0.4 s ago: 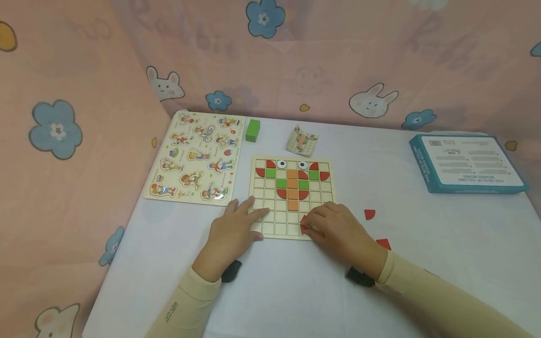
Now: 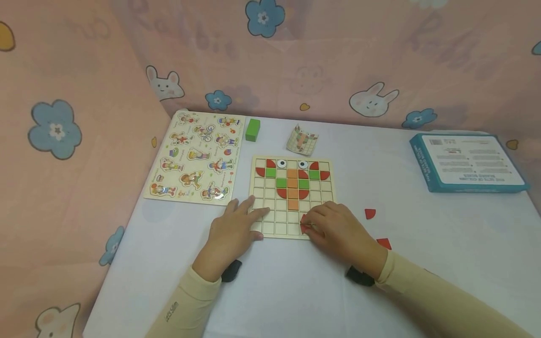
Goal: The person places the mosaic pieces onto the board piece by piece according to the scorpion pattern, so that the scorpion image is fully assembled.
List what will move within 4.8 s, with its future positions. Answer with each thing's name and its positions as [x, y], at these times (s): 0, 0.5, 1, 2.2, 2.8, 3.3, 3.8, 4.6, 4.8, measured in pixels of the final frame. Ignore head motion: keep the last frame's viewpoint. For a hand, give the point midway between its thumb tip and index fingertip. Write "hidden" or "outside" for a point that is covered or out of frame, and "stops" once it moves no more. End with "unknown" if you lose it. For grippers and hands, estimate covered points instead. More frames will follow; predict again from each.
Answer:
red quarter-circle mosaic piece: [370, 213] [370, 213] [375, 213] [361, 208] [363, 198] [287, 173] [281, 175] stops
right hand: [310, 229] [360, 214] [377, 218] [365, 209] [367, 201] [296, 176] [291, 177] [309, 171] [338, 174]

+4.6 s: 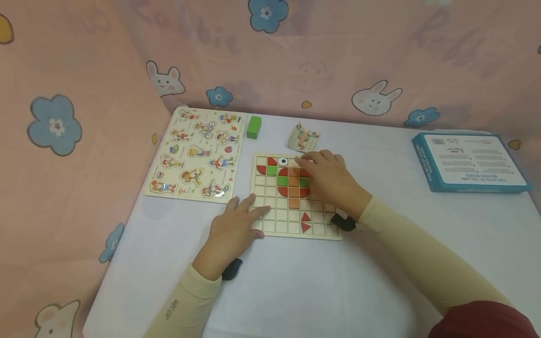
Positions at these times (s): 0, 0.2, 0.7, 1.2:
right hand: [311, 169] [340, 173] [386, 227] [386, 243]

